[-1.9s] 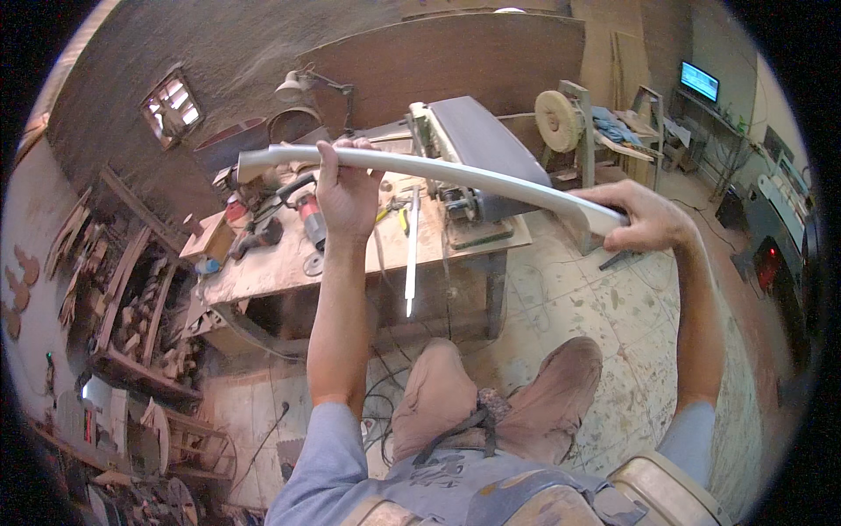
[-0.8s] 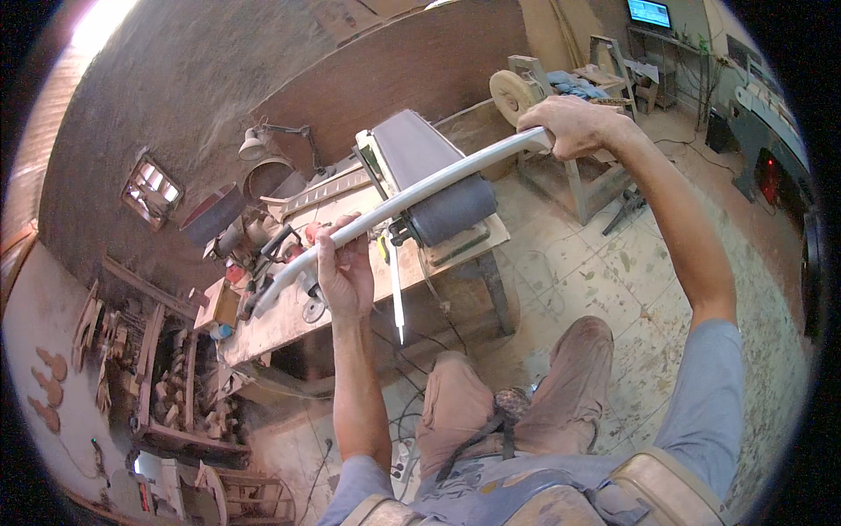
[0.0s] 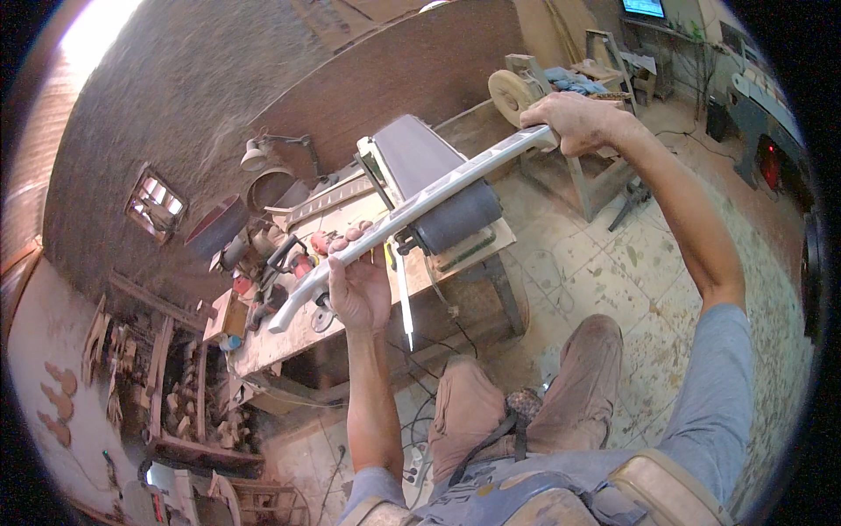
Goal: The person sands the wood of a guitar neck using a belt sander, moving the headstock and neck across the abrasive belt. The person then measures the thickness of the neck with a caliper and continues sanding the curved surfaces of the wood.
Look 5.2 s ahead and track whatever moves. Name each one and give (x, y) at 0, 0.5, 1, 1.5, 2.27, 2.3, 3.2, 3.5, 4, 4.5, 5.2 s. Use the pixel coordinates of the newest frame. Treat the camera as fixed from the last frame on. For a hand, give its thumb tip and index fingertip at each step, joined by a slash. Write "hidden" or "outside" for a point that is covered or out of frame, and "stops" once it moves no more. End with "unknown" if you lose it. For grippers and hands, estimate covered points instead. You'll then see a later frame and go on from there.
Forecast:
wooden guitar neck: (413, 208) (393, 217) (406, 200) (389, 223) (373, 331) (373, 333) (384, 328) (391, 322) (386, 327) (387, 390) (374, 408)
left hand: (326, 260)/(341, 243) (310, 280)/(317, 264) (344, 241)/(342, 226) (318, 284)/(310, 266) (315, 296)/(344, 288) (317, 297)/(344, 289) (330, 298)/(357, 270) (334, 298)/(374, 294) (331, 307)/(369, 307) (353, 366)/(358, 383) (335, 407)/(364, 395)
right hand: (563, 144)/(538, 133) (527, 139)/(505, 128) (544, 109)/(538, 99) (531, 150)/(513, 139) (465, 449)/(469, 405) (465, 448)/(469, 405) (490, 447)/(463, 413) (485, 443)/(481, 423) (478, 438)/(476, 401) (522, 420)/(493, 394) (480, 443)/(467, 415)

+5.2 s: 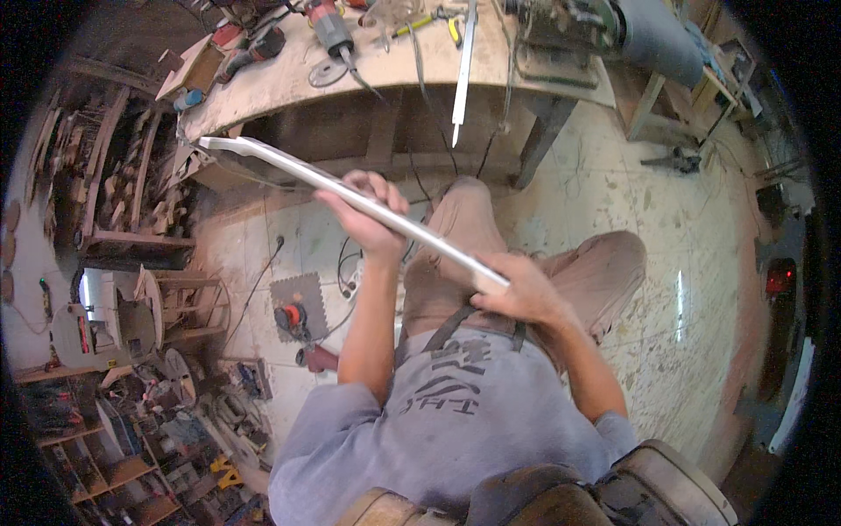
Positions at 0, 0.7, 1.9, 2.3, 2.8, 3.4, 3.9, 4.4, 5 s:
wooden guitar neck: (368, 206) (295, 156) (360, 171) (417, 167) (415, 188) (373, 277) (376, 283) (379, 285) (411, 188)
steel vernier caliper: (465, 66) (458, 45) (413, 85) (434, 127) (441, 152) (458, 218) (465, 219) (467, 220) (468, 176)
left hand: (314, 192)/(360, 184) (315, 181)/(331, 192) (391, 257)/(392, 236) (412, 254)/(411, 235) (410, 264)/(408, 243) (403, 259)/(392, 245) (407, 260)/(396, 243) (409, 261)/(399, 240) (416, 245)/(405, 216)
right hand: (481, 299)/(475, 257) (480, 86)/(473, 100) (456, 110)/(459, 88) (468, 126)/(460, 118) (464, 155)/(476, 152) (440, 241)/(465, 221) (441, 245)/(467, 224) (444, 246)/(460, 222) (451, 179)/(462, 177)

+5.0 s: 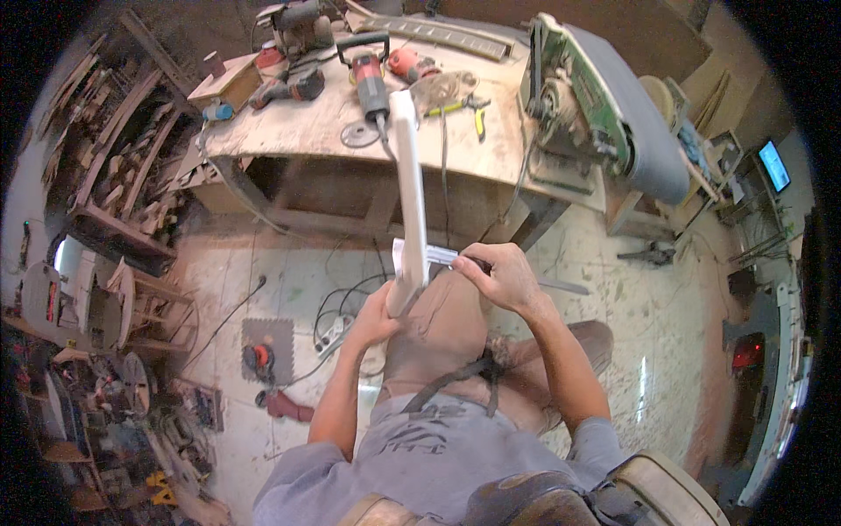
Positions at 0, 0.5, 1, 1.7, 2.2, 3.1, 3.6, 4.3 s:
wooden guitar neck: (414, 263) (392, 225) (406, 196) (605, 157) (676, 223) (642, 245) (642, 249) (652, 251)
steel vernier caliper: (476, 264) (509, 165) (489, 158) stops
left hand: (409, 316)/(403, 287) (390, 273)/(377, 261) (425, 224)/(398, 220) (560, 184)/(554, 149) (653, 279)/(636, 243) (597, 274)/(610, 266) (603, 281)/(621, 274) (606, 293)/(630, 295)
right hand: (458, 264)/(466, 263) (491, 142)/(495, 149) (453, 214)/(446, 191) unknown

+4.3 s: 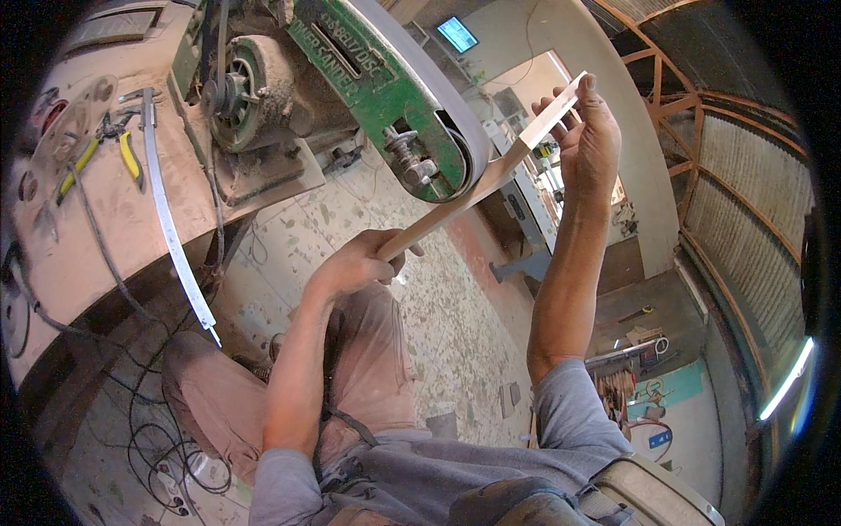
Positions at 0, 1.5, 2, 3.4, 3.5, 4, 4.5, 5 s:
wooden guitar neck: (434, 220) (461, 244) (470, 251) (416, 239) (415, 239) (428, 229) (423, 236) (429, 228)
left hand: (389, 278)/(410, 260) (413, 273)/(411, 255) (411, 287)/(411, 266) (360, 279)/(362, 256) (359, 278)/(360, 255) (374, 271)/(378, 249) (372, 278)/(370, 258) (383, 277)/(389, 251)
right hand: (592, 81)/(567, 83) (610, 131)/(582, 119) (608, 156)/(579, 137) (576, 100)/(534, 93) (575, 103)/(533, 92) (574, 82)/(535, 85) (565, 86)/(524, 89) (581, 77)/(526, 80)

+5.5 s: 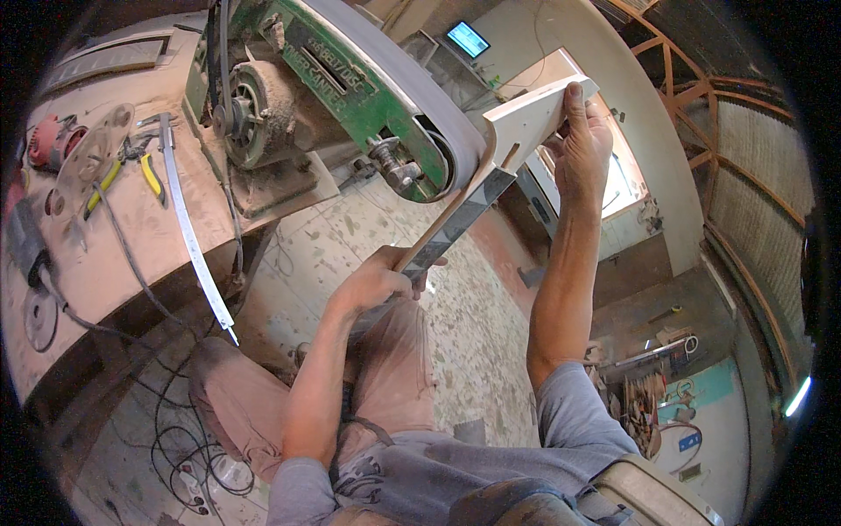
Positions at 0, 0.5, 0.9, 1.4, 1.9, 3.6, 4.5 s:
wooden guitar neck: (444, 234) (481, 254) (493, 254) (501, 249) (451, 216) (446, 229) (446, 229)
left hand: (409, 295)/(440, 268) (454, 294)/(452, 268) (480, 285)/(470, 258) (472, 293)/(474, 272) (413, 258)/(394, 253) (392, 285)/(390, 272) (396, 275)/(390, 266)
right hand: (576, 85)/(553, 95) (590, 174)/(562, 164) (577, 246)/(547, 215) (612, 127)/(588, 111) (630, 104)/(613, 98) (594, 133)/(594, 132) (600, 130)/(585, 127)

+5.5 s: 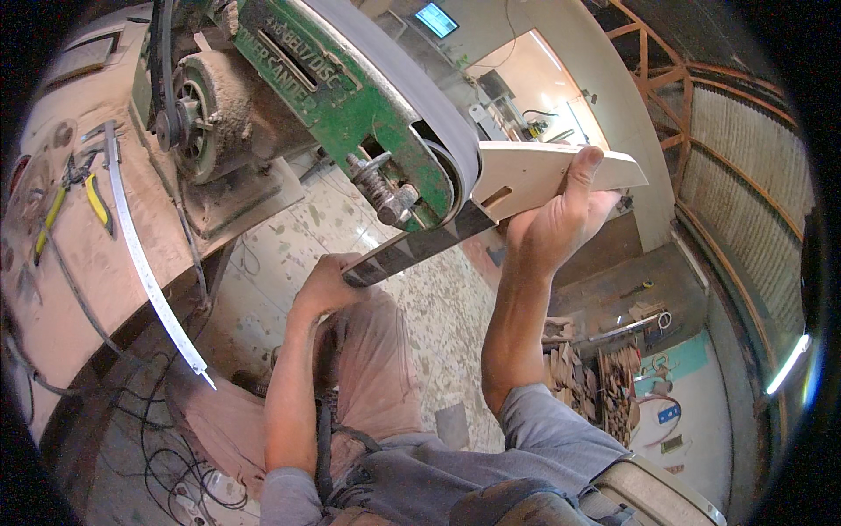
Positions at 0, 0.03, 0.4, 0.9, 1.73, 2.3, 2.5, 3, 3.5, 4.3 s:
wooden guitar neck: (427, 242) (427, 242) (426, 242) (426, 243) (424, 244) (444, 246) (440, 241) (431, 236) (428, 242) (430, 246)
left hand: (368, 293)/(366, 271) (369, 294)/(367, 271) (373, 297)/(370, 275) (379, 305)/(367, 288) (379, 308)/(367, 288) (380, 298)/(367, 278) (378, 294)/(366, 275) (379, 296)/(371, 274) (383, 303)/(369, 284) (382, 303)/(374, 282)
right hand: (599, 155)/(603, 151) (599, 155)/(604, 153) (602, 144)/(610, 148) (593, 149)/(607, 154) (590, 142)/(608, 153) (609, 148)/(588, 140) (606, 139)/(589, 131) (609, 124)/(601, 119) (602, 135)/(598, 135) (596, 158)/(606, 163)

